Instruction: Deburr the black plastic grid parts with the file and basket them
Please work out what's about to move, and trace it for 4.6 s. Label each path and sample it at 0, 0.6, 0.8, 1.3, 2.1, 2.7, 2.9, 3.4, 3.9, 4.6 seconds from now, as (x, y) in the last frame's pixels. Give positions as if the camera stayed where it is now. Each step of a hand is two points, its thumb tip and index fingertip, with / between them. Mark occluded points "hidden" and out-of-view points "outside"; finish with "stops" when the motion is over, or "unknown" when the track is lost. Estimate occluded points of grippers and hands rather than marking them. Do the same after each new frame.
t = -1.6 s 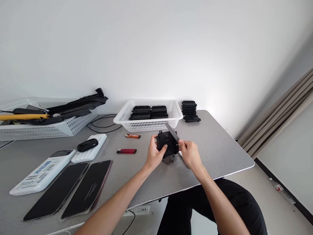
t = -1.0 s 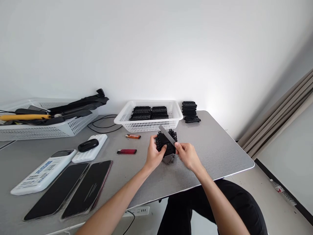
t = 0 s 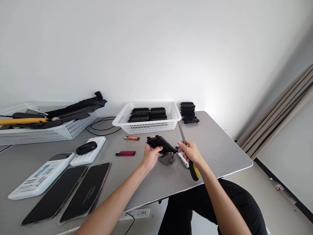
black plastic grid part: (162, 144) (167, 142) (172, 140) (169, 140) (171, 141) (171, 141) (171, 142) (170, 142) (166, 141) (166, 142)
metal file with yellow and black handle: (187, 149) (190, 148) (194, 144) (193, 139) (189, 149) (190, 149) (190, 149) (191, 148) (197, 145) (196, 146)
left hand: (163, 146)/(159, 142) (159, 139)/(162, 140) (158, 138)/(164, 138) (162, 141)/(161, 137) (164, 144)/(162, 141) (164, 144)/(161, 141) (165, 144)/(162, 141) (167, 144)/(161, 140) (164, 142)/(158, 139) (164, 143)/(157, 139)
right hand: (178, 142)/(178, 145) (180, 143)/(181, 138) (183, 141)/(184, 136) (191, 136)/(192, 144) (180, 145)/(191, 151) (179, 145)/(190, 151) (180, 145)/(190, 151) (181, 145)/(191, 151) (189, 141)/(199, 148) (188, 143)/(199, 149)

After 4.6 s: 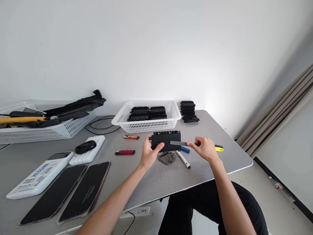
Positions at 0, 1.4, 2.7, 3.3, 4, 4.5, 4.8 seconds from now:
black plastic grid part: (166, 141) (174, 139) (162, 148) stops
metal file with yellow and black handle: (196, 145) (185, 147) (188, 147) stops
left hand: (163, 142)/(156, 138) (178, 164)/(177, 147) (165, 147)/(152, 145) (163, 147)/(146, 145) stops
right hand: (188, 142)/(199, 148) (174, 146)/(173, 140) (180, 143)/(189, 153) (177, 146)/(187, 154) stops

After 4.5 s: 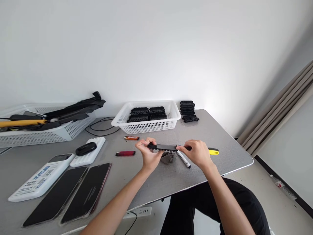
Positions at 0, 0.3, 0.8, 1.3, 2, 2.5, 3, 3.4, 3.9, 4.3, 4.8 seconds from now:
black plastic grid part: (162, 148) (162, 148) (164, 149) (166, 151) (170, 146) (171, 144) (167, 144) stops
metal file with yellow and black handle: (187, 149) (188, 149) (187, 145) (183, 146) (189, 147) (188, 143) (196, 143) (192, 148) stops
left hand: (164, 147)/(147, 146) (165, 147)/(147, 146) (166, 149)/(151, 147) (170, 151)/(157, 150) (171, 152)/(159, 148) (168, 143)/(163, 135) (167, 145)/(160, 140) (166, 146)/(162, 143) stops
right hand: (178, 146)/(186, 152) (178, 146)/(187, 153) (178, 146)/(185, 150) (173, 151)/(182, 152) (179, 146)/(182, 137) (182, 141)/(182, 141) (186, 138)/(197, 149) (178, 145)/(192, 153) stops

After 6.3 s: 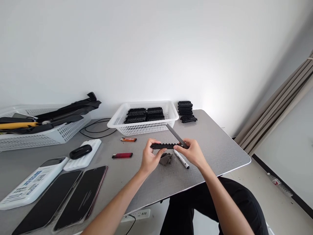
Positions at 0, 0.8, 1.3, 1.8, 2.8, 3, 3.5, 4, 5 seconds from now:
black plastic grid part: (165, 146) (161, 140) (153, 139) (155, 140) (156, 140) (154, 140) (150, 140) (158, 144) (149, 140)
metal file with yellow and black handle: (185, 145) (174, 151) (190, 138) (191, 148) (193, 151) stops
small gray cloth: (165, 159) (165, 159) (165, 159) (165, 159) (165, 159) (164, 159) (165, 156) (173, 141) (159, 146)
left hand: (166, 147)/(160, 144) (152, 139)/(167, 137) (143, 136)/(155, 133) (144, 137)/(157, 133) (146, 137)/(159, 135) (144, 137)/(158, 134) (140, 137)/(153, 133) (147, 138)/(162, 137) (139, 138)/(150, 136)
right hand: (175, 147)/(180, 149) (165, 155)/(172, 153) (186, 138)/(186, 135) (187, 147)/(186, 145) (172, 148)/(172, 144) (164, 158)/(166, 151) (164, 156)/(165, 151) (173, 140)/(177, 140) (166, 149)/(158, 143)

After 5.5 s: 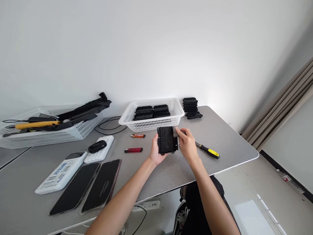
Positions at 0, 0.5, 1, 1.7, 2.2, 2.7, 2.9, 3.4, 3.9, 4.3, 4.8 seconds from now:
black plastic grid part: (167, 140) (164, 138) (161, 137) (162, 137) (171, 142) (166, 137) (171, 141) (171, 145) (167, 141) (165, 140) (171, 144)
small gray cloth: (176, 133) (177, 144) (171, 143) (172, 142) (182, 135) (181, 140) (181, 138) (174, 136) (171, 141) (172, 149) (175, 135)
left hand: (158, 133)/(169, 133) (155, 132)/(166, 132) (154, 133)/(165, 133) (153, 132)/(163, 132) (163, 134)/(174, 135) (157, 133)/(167, 133) (163, 136)/(173, 136) (166, 138)/(175, 135) (159, 135)/(171, 133) (154, 133)/(166, 130) (165, 136)/(174, 132)
right hand: (182, 135)/(175, 127) (184, 145)/(174, 141) (179, 147)/(170, 140) (179, 148)/(169, 139) (188, 139)/(181, 130) (186, 146)/(177, 140) (185, 140)/(179, 132) (178, 140)/(175, 133) (174, 146)/(173, 144) (176, 151)/(174, 154) (179, 139)/(175, 133)

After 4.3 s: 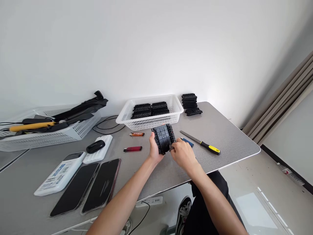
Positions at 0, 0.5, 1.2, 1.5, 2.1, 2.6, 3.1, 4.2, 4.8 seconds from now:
black plastic grid part: (164, 138) (170, 142) (162, 137) (164, 138) (171, 145) (171, 144) (171, 144) (169, 143) (168, 140)
small gray cloth: (172, 147) (175, 133) (169, 143) (176, 137) (174, 135) (173, 135) (177, 133) (169, 138) (168, 143)
left hand: (152, 131)/(165, 128) (164, 134)/(173, 129) (152, 131)/(166, 131) (155, 130)/(167, 126) (165, 135)/(175, 131) (165, 135)/(176, 130) (165, 135)/(175, 131) (162, 134)/(173, 129) (160, 134)/(171, 128)
right hand: (176, 148)/(174, 152) (178, 137)/(174, 131) (172, 147)/(170, 148) (180, 139)/(174, 136) (177, 136)/(172, 131) (177, 137)/(171, 133) (181, 136)/(177, 129) (175, 143)/(169, 134) (174, 147)/(170, 139)

